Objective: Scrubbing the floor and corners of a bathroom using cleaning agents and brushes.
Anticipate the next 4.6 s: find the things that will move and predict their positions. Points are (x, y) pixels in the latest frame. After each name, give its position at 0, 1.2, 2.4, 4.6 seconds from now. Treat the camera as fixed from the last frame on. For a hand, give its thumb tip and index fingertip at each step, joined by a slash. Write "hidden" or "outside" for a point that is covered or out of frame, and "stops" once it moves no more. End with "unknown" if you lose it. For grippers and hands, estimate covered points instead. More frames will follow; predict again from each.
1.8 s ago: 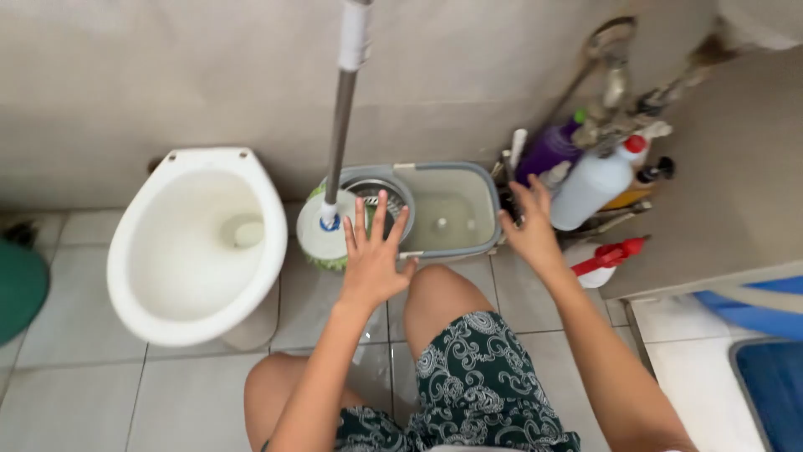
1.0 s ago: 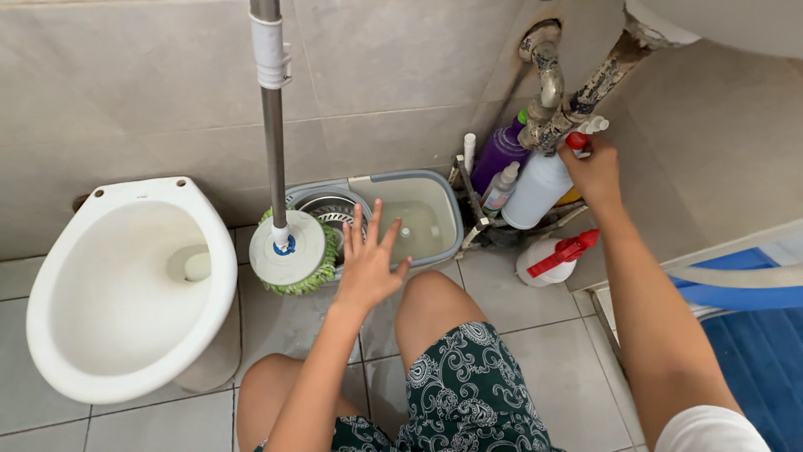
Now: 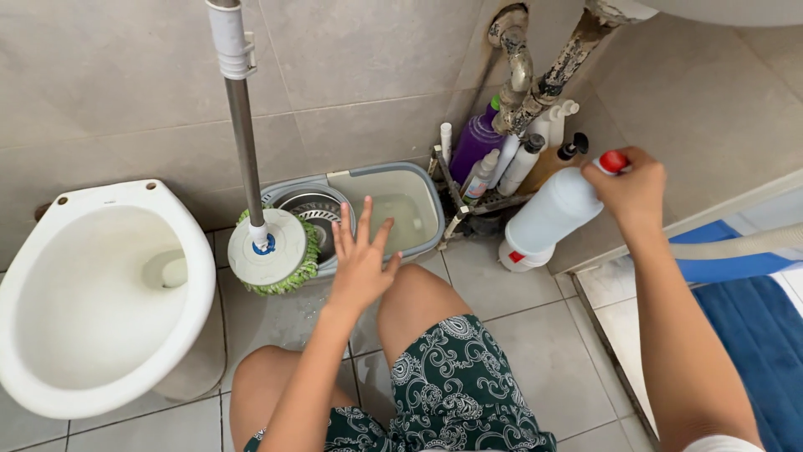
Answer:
pale blue bottle with red cap: (558, 208) (532, 163) (519, 179) (519, 179)
white angled-neck cleaner bottle with yellow label: (550, 128) (550, 128) (550, 128) (401, 189)
left hand: (398, 257)/(390, 219) (403, 255)/(395, 218) (409, 256)/(402, 225) (390, 322)/(322, 254)
right hand: (591, 163)/(609, 160) (545, 130)/(562, 125) (581, 132)/(592, 111) (406, 138)/(409, 142)

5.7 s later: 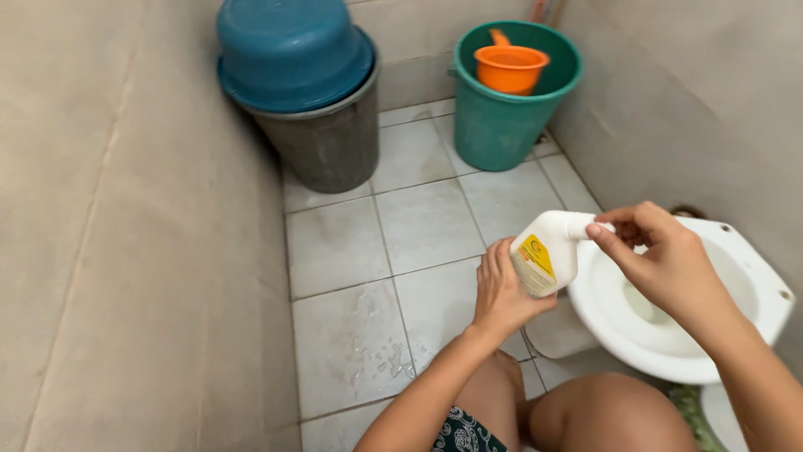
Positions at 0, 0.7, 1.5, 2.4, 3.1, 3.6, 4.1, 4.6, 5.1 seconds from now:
white angled-neck cleaner bottle with yellow label: (547, 252) (426, 199) hidden (416, 144) (404, 108) (459, 77) (464, 82) (453, 81) (430, 72)
red scrub brush: hidden hidden hidden (557, 207) (557, 207) (565, 209) (572, 210) (517, 198) (422, 124)
left hand: (552, 295)/(511, 236) (459, 235)/(412, 202) (464, 240)/(446, 208) (420, 166)/(405, 160) (419, 121)/(400, 115) (456, 104)/(441, 91) (461, 107)/(447, 97) (454, 107)/(440, 97) (442, 90)/(425, 87)
right hand: (594, 235)/(602, 224) (443, 176)/(445, 166) (441, 183)/(444, 172) (433, 88)/(425, 93) (509, 81)/(503, 77) (529, 110)/(542, 97) (541, 222)/(561, 232) (504, 222)/(520, 215) (496, 45)/(500, 47)

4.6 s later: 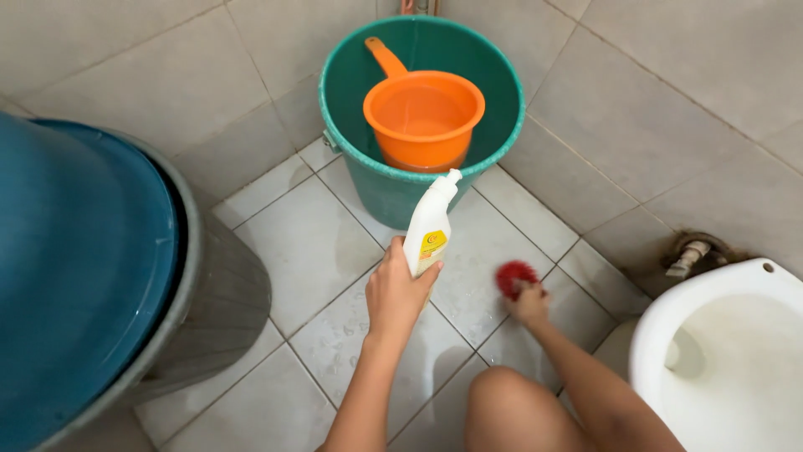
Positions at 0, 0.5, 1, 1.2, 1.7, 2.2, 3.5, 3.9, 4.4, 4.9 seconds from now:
white angled-neck cleaner bottle with yellow label: (429, 230) (388, 242) (367, 250) (358, 248) (359, 244) (367, 241) (342, 228) stops
red scrub brush: (516, 280) (408, 324) stops
orange water dipper: (424, 117) (424, 117) (424, 117) (464, 137) (417, 107) (456, 106) (467, 256) (469, 233) stops
left hand: (440, 264)/(411, 245) (419, 252)/(385, 246) (404, 260)/(374, 250) (395, 260)/(364, 250) (392, 255)/(362, 249) (398, 260)/(368, 244) (383, 286)/(370, 295) (442, 286)/(440, 288) (416, 241)/(402, 251) (435, 236)/(431, 241)
right hand: (501, 298)/(515, 282) (481, 161)/(489, 163) (431, 106)/(425, 86) (474, 88)/(484, 73) (479, 139)/(504, 134) (530, 143)/(535, 163) (500, 301)/(514, 308) (507, 262)/(493, 266) (499, 262)/(489, 264) (450, 224)/(440, 236)

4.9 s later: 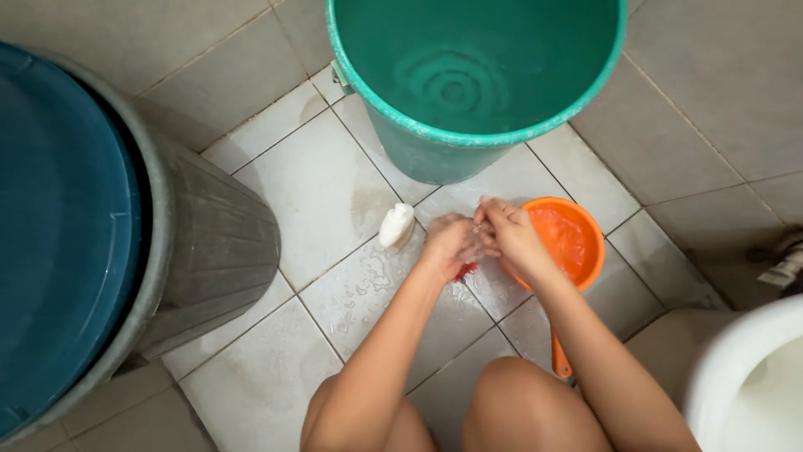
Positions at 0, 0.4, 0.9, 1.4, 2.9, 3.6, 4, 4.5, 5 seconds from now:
white angled-neck cleaner bottle with yellow label: (398, 226) (398, 226) (453, 195) (734, 225) (790, 264) outside outside outside outside
red scrub brush: (465, 267) (434, 240) (442, 314) (442, 314) (499, 371) (536, 446) outside outside outside
orange water dipper: (556, 245) (556, 245) (556, 245) (568, 312) (558, 363) (522, 367) (535, 451) outside outside
left hand: (472, 218)/(467, 225) (389, 211)/(352, 198) (435, 210)/(422, 199) (589, 210)/(580, 178) (636, 241)/(626, 208) outside outside outside outside
right hand: (492, 207)/(481, 222) (424, 268)/(435, 222) (481, 287)/(497, 271) (527, 343)/(521, 363) (511, 410)/(527, 363) outside/(566, 430) outside outside outside

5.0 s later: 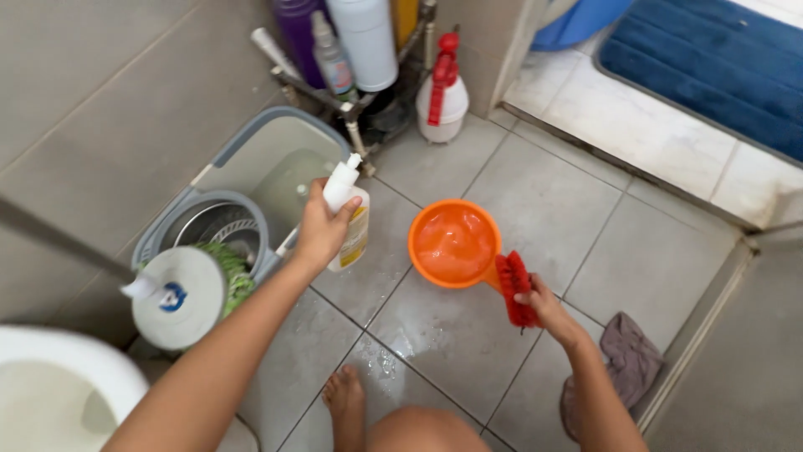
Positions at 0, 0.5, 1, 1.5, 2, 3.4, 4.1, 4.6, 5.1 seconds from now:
white angled-neck cleaner bottle with yellow label: (346, 216) (438, 157) (441, 151) (437, 154) (431, 72) (444, 170) (447, 183) (461, 185) (466, 173)
red scrub brush: (517, 290) (568, 284) (505, 222) (436, 287) stops
orange water dipper: (454, 244) (513, 232) (515, 238) stops
white pump sprayer with red top: (442, 100) (442, 100) (442, 100) (442, 100) (466, 86) (361, 210) stops
left hand: (360, 196)/(337, 179) (448, 150)/(433, 135) (446, 152)/(433, 137) (441, 156)/(430, 138) (450, 68)/(432, 42) (461, 165)/(442, 154) (465, 179)/(445, 165) (483, 180)/(472, 162) (489, 161)/(473, 153)
right hand: (519, 296)/(516, 282) (570, 275)/(564, 272) (484, 223)/(502, 199) (461, 209)/(467, 203) (442, 110)/(446, 92) (523, 221)/(516, 219) (591, 122)/(585, 120) (512, 128)/(509, 139) (521, 123)/(513, 128)

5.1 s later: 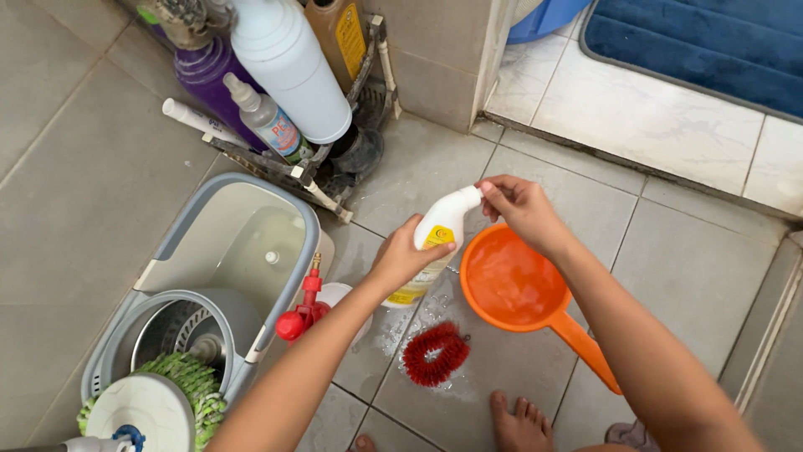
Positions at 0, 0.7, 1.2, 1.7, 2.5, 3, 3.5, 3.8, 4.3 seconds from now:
white angled-neck cleaner bottle with yellow label: (433, 245) (384, 167) (546, 179) (457, 181) (371, 286) stops
red scrub brush: (434, 354) (434, 354) (434, 354) (432, 353) (507, 276) (450, 195) (396, 220) (383, 198) (421, 146)
orange water dipper: (516, 277) (516, 277) (516, 277) (516, 277) (516, 277) (492, 287) (472, 282) stops
left hand: (453, 246)/(434, 228) (414, 182)/(405, 156) (564, 196)/(561, 170) (479, 198)/(451, 184) (416, 308)/(407, 284) (452, 301)/(440, 277) (402, 307)/(396, 276) (423, 295)/(429, 254) (447, 233)/(443, 237)
right hand: (485, 187)/(478, 188) (470, 296)/(470, 295) (464, 314)/(463, 311) (438, 392)/(404, 361) (509, 248)/(497, 255) (437, 203)/(438, 172) (391, 209)/(380, 193) (390, 188)/(379, 165) (404, 161)/(399, 141)

